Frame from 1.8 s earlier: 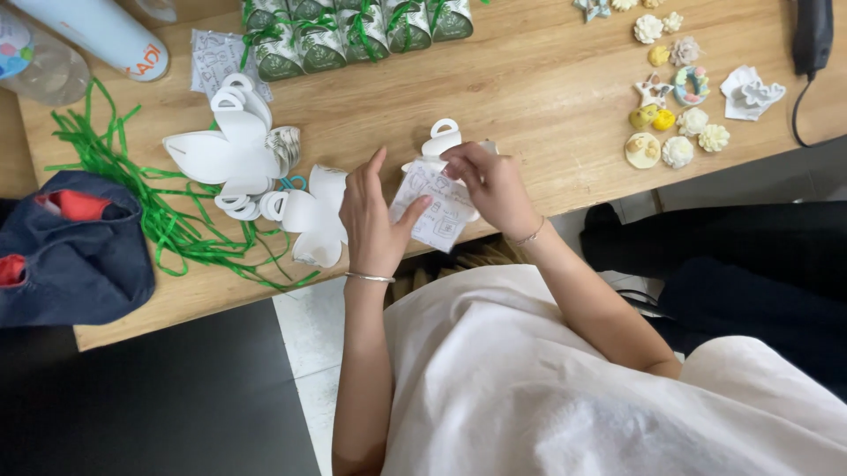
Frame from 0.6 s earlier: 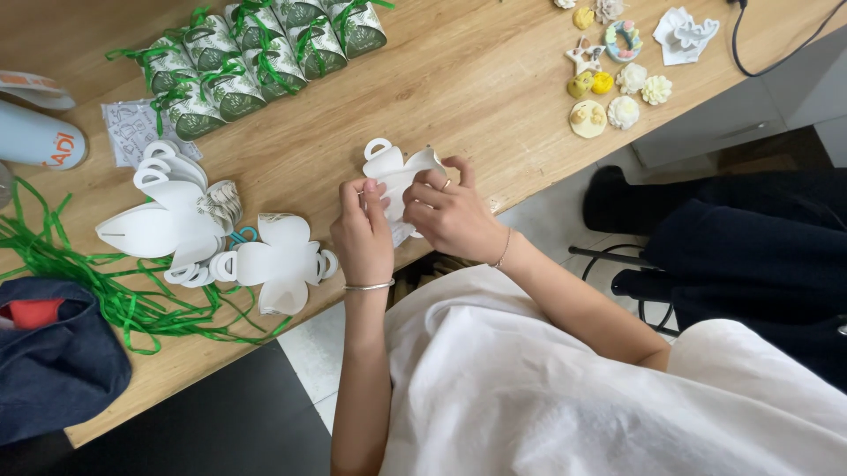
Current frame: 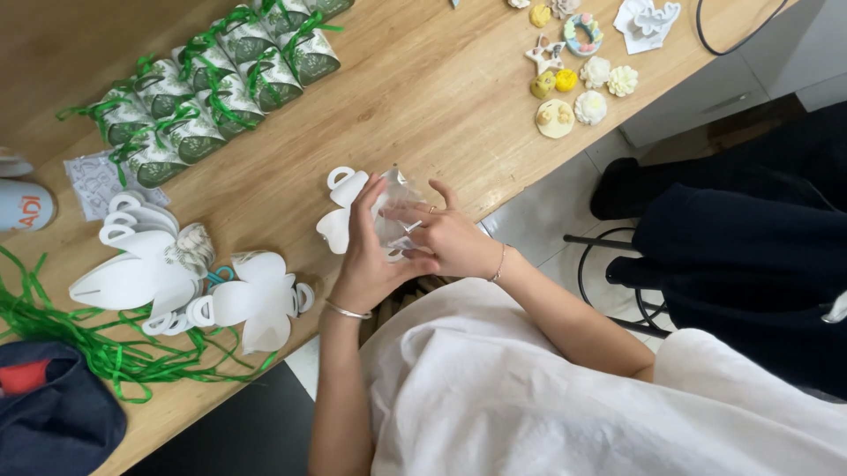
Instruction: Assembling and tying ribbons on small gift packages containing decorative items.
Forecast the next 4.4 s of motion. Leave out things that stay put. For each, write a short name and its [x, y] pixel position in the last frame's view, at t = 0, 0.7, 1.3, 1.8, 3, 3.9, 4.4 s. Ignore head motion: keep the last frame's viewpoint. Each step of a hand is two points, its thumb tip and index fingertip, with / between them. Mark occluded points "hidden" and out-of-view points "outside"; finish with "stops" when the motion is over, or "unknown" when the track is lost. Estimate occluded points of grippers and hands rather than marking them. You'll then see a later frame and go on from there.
small clear printed plastic bag: [397, 216] [421, 189] [427, 189] [421, 194] [398, 203] [376, 209] [389, 209]
white flower-shaped ornament: [590, 107] [590, 76] [600, 71] [528, 40] [389, 218] [358, 224] [375, 245]
left hand: [429, 251]/[379, 183] [452, 218]/[415, 154] [454, 216]/[418, 155] [449, 214]/[407, 152] [406, 239]/[380, 164] [368, 223]/[359, 204] [357, 232]/[352, 209]
right hand: [414, 261]/[411, 253] [585, 87]/[601, 76] [577, 84]/[608, 68] [528, 75]/[540, 22] [404, 179]/[396, 184] [402, 178]/[388, 194] [412, 184]/[420, 175]

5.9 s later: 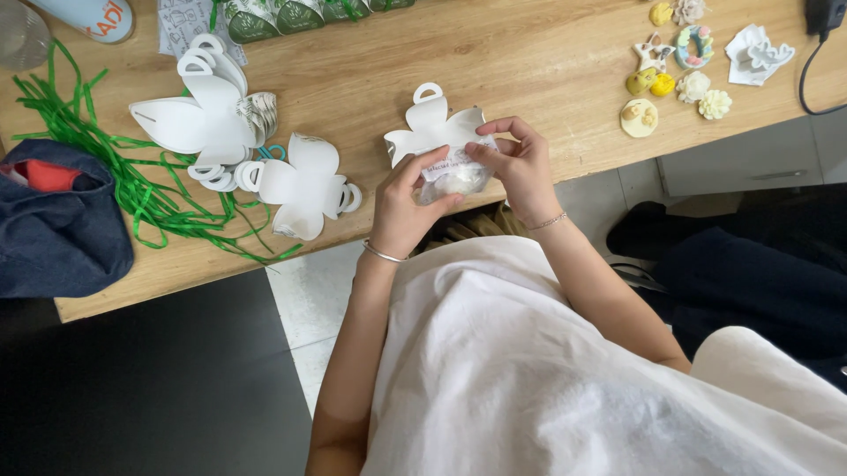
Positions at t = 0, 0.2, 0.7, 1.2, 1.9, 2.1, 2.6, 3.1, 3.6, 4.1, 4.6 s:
small clear printed plastic bag: [455, 171] [451, 190] [444, 197] [460, 138] [435, 139] [436, 136] [449, 150] hidden hidden hidden hidden
white flower-shaped ornament: [455, 180] [452, 185] [443, 196] [460, 134] hidden hidden hidden hidden hidden hidden hidden
left hand: [460, 199]/[447, 150] [460, 204]/[449, 173] [448, 208]/[431, 186] [439, 124]/[396, 82] [446, 146]/[425, 129] [448, 148]/[423, 131] [444, 146]/[416, 124] [437, 143]/[415, 121] [410, 184]/[389, 159] [426, 165]/[412, 137] [435, 161]/[426, 142]
right hand: [475, 146]/[482, 134] [474, 166]/[480, 140] [469, 174]/[473, 157] [448, 151]/[462, 122] [436, 154]/[448, 123] [439, 154]/[449, 114] [490, 177]/[475, 162] [440, 135]/[431, 129] [437, 142]/[433, 123] [438, 147]/[434, 113] [443, 160]/[437, 146]

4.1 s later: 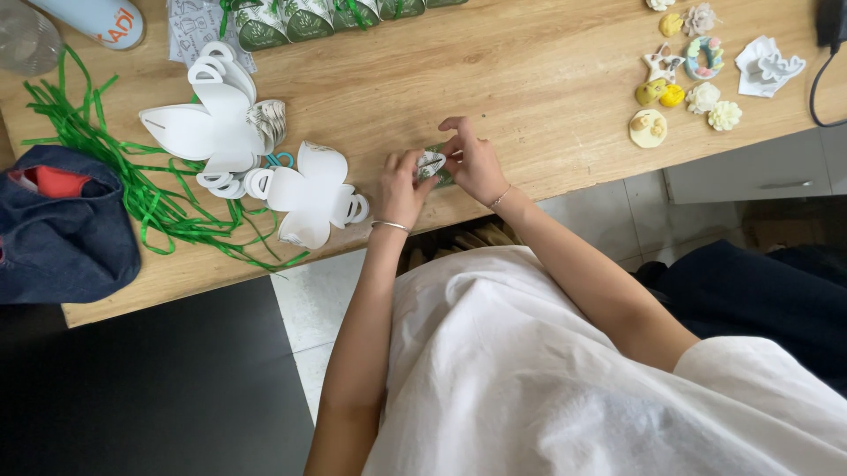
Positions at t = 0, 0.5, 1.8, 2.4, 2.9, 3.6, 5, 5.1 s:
white and green folding gift box: [431, 165] [438, 168] [424, 168] [415, 171] [409, 169] [414, 180] [447, 171] [448, 171]
green ribbon strand: hidden hidden hidden hidden [126, 223] [356, 176] [450, 226] [450, 227]
left hand: [434, 180]/[422, 152] [443, 176]/[435, 157] [370, 185]/[361, 160] [149, 213]/[139, 209] [121, 216]/[116, 228] [381, 168]/[373, 169] [448, 168]/[454, 156] [447, 169]/[453, 158]
right hand: [446, 163]/[444, 129] [452, 176]/[446, 162] [436, 168]/[432, 160] [425, 175]/[421, 165] [418, 172]/[417, 163] [402, 156]/[392, 144] [459, 167]/[462, 168] [459, 167]/[462, 168]

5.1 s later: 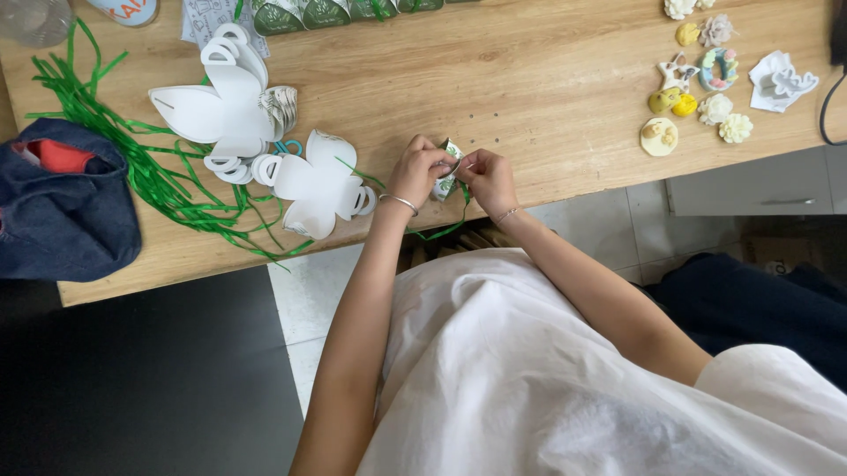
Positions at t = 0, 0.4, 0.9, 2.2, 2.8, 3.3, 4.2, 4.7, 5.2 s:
white and green folding gift box: [446, 172] [448, 171] [440, 167] [459, 161] stops
green ribbon strand: [446, 229] [449, 227] [448, 186] [454, 140] [452, 127] [476, 104] [470, 128] [468, 131] [472, 146]
left hand: [446, 169]/[452, 159] [447, 162]/[446, 160] [410, 125]/[408, 130] [433, 86]/[436, 81] [467, 89]/[464, 72] [466, 122]/[460, 108] [461, 131]/[456, 125] [465, 135]/[465, 139] [476, 138]/[476, 130]
right hand: [457, 169]/[460, 169] [456, 166]/[462, 167] [460, 193]/[456, 166] [495, 90]/[476, 98] [452, 112]/[452, 126] [472, 103]/[468, 136] [474, 135]/[475, 135] [481, 139]/[474, 110] [487, 138]/[479, 141]

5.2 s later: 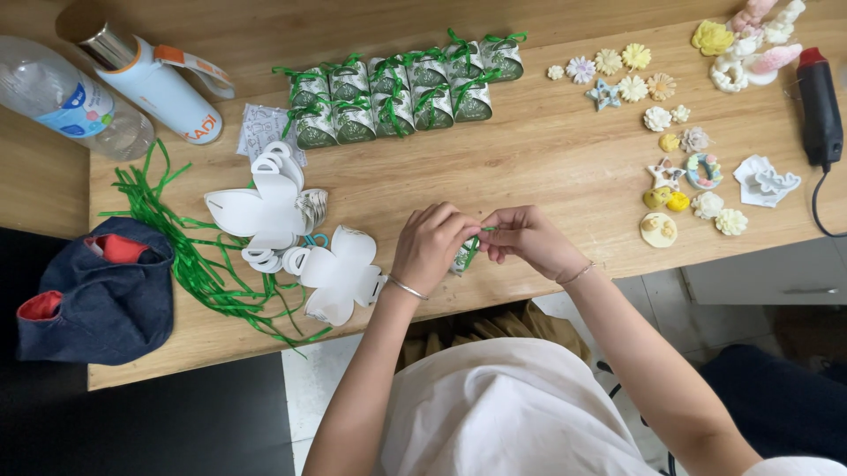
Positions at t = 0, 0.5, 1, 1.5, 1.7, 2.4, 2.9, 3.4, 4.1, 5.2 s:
white and green folding gift box: [463, 255] [463, 255] [463, 255] [461, 234] [469, 233] [470, 244] [468, 251] [472, 260] stops
green ribbon strand: [475, 239] [474, 242] [453, 226] [459, 234] [465, 231] [476, 236] [464, 243] [469, 245] [467, 232] [460, 238]
left hand: [477, 234]/[477, 227] [464, 221]/[471, 230] [387, 228]/[382, 230] [370, 236]/[364, 239] [371, 235]/[366, 240] [464, 253]/[467, 219] [448, 249]/[454, 249] [449, 248]/[437, 257] [459, 234]/[458, 227] [458, 246]/[458, 226]
right hand: [488, 233]/[482, 235] [481, 236]/[471, 217] [550, 199]/[545, 202] [564, 211]/[560, 214] [572, 203]/[570, 206] [488, 250]/[495, 220] [478, 244]/[476, 246] [492, 246]/[497, 244] [482, 224]/[476, 224] [468, 240]/[466, 233]

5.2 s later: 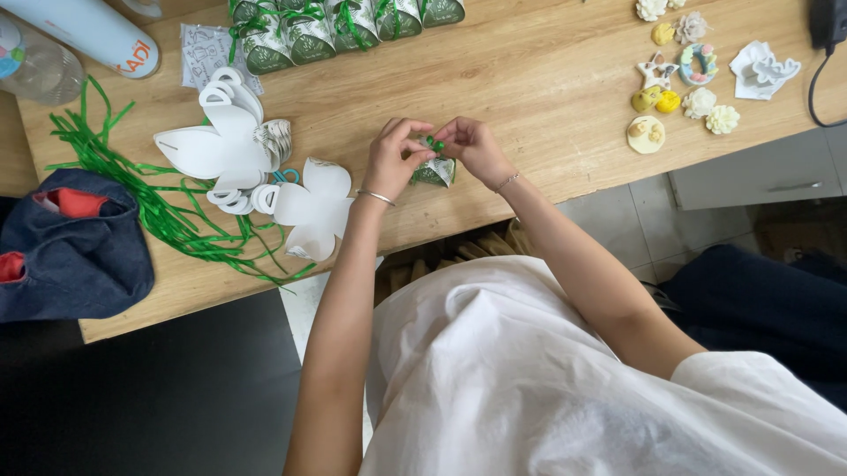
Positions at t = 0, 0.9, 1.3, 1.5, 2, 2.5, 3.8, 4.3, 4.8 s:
white and green folding gift box: [435, 169] [435, 169] [435, 169] [435, 169] [435, 169] [435, 169] [435, 169] [424, 158] [434, 125]
left hand: [430, 154]/[428, 130] [434, 156]/[435, 133] [435, 144]/[430, 143] [436, 146]/[429, 143] [432, 153]/[429, 144] [431, 149]/[429, 136] [405, 157]/[401, 146] [394, 147]/[389, 132] [384, 199]/[377, 188]
right hand: [443, 146]/[440, 138] [437, 148]/[435, 146] [439, 136]/[440, 135] [436, 135]/[439, 135] [438, 134]/[442, 134] [433, 141]/[435, 147] [455, 134]/[461, 137] [458, 141]/[465, 141] [446, 141]/[443, 131]

